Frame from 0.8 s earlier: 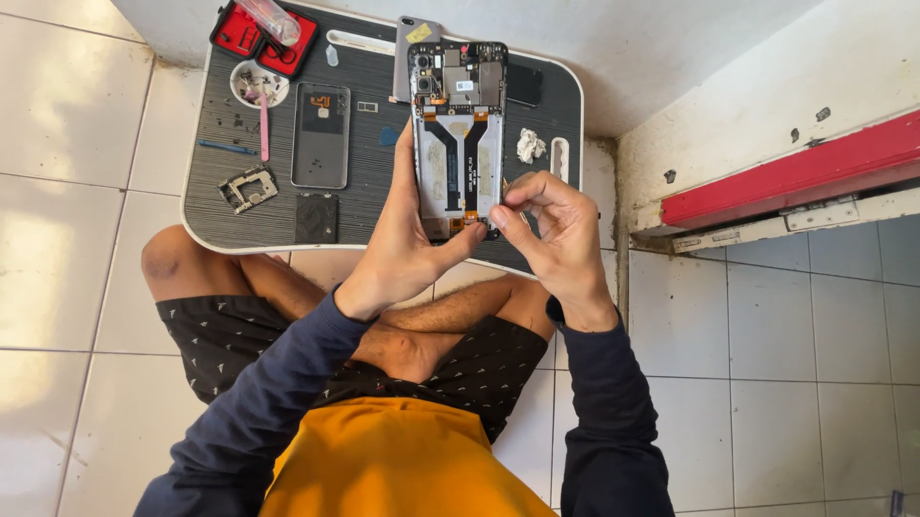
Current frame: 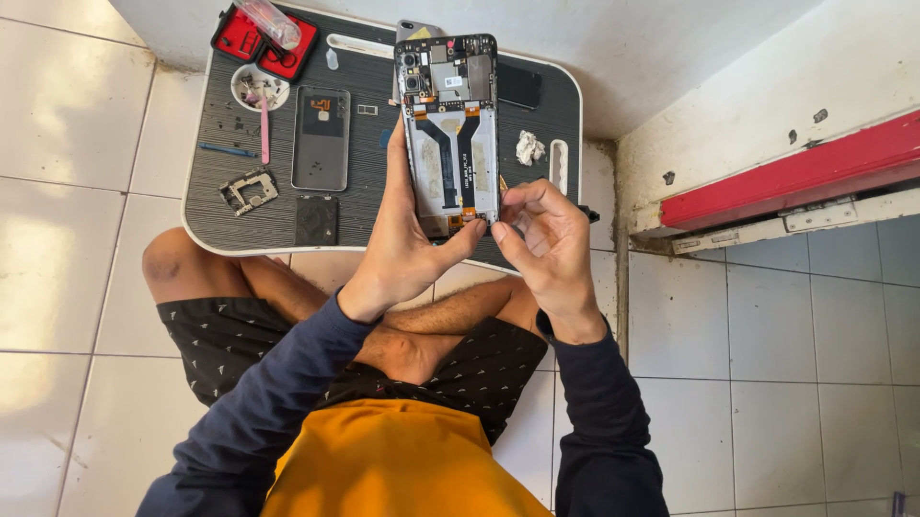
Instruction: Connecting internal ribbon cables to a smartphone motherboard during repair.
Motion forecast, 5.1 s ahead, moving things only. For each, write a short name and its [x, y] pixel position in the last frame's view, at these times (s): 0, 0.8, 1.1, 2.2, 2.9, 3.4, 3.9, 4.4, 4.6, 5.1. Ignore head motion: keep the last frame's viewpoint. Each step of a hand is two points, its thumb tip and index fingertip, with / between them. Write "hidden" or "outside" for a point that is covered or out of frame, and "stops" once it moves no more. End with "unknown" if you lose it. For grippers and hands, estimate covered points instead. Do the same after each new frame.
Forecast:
opened smartphone with exposed motherboard: [450, 135] [456, 140] [454, 140] [453, 140] [461, 136] [461, 138] [468, 143] [475, 151] stops
thin black antenna cable: hidden [521, 218] [522, 214] [522, 206] [525, 204] [526, 206] [535, 197] [532, 199] [529, 196] [525, 198]
left hand: [485, 227]/[409, 107] [482, 228]/[417, 106] [486, 234]/[419, 106] [481, 229]/[414, 97] [484, 236]/[458, 146] [485, 237]/[456, 142] [494, 248]/[458, 143] [496, 250]/[460, 141] [497, 250]/[460, 138] [495, 247]/[458, 133]
right hand: [493, 225]/[503, 205] [495, 229]/[504, 210] [496, 228]/[505, 209] [494, 229]/[499, 210] [496, 229]/[503, 207] [493, 233]/[498, 214] [519, 216]/[523, 204] [509, 207]/[517, 209] stops

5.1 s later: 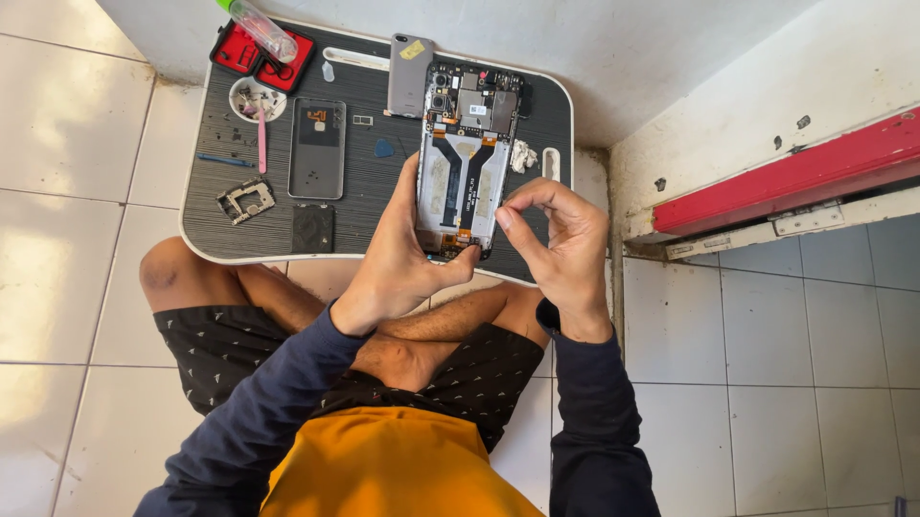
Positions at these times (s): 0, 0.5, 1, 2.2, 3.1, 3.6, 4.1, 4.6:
opened smartphone with exposed motherboard: [467, 159] [465, 158] [467, 160] [488, 188] [502, 234] [505, 235] [508, 234] [506, 227]
left hand: [487, 251]/[450, 141] [488, 250]/[451, 142] [486, 247]/[446, 137] [487, 283]/[469, 170] [466, 315]/[483, 202] [463, 313]/[487, 196] [461, 313]/[489, 193] [470, 308]/[484, 177]
right hand: [498, 212]/[509, 213] [500, 219]/[507, 217] [498, 222]/[504, 217] [533, 187]/[521, 202] [553, 238]/[537, 219] [555, 237]/[548, 227] [558, 230]/[545, 227] [555, 229]/[539, 218]

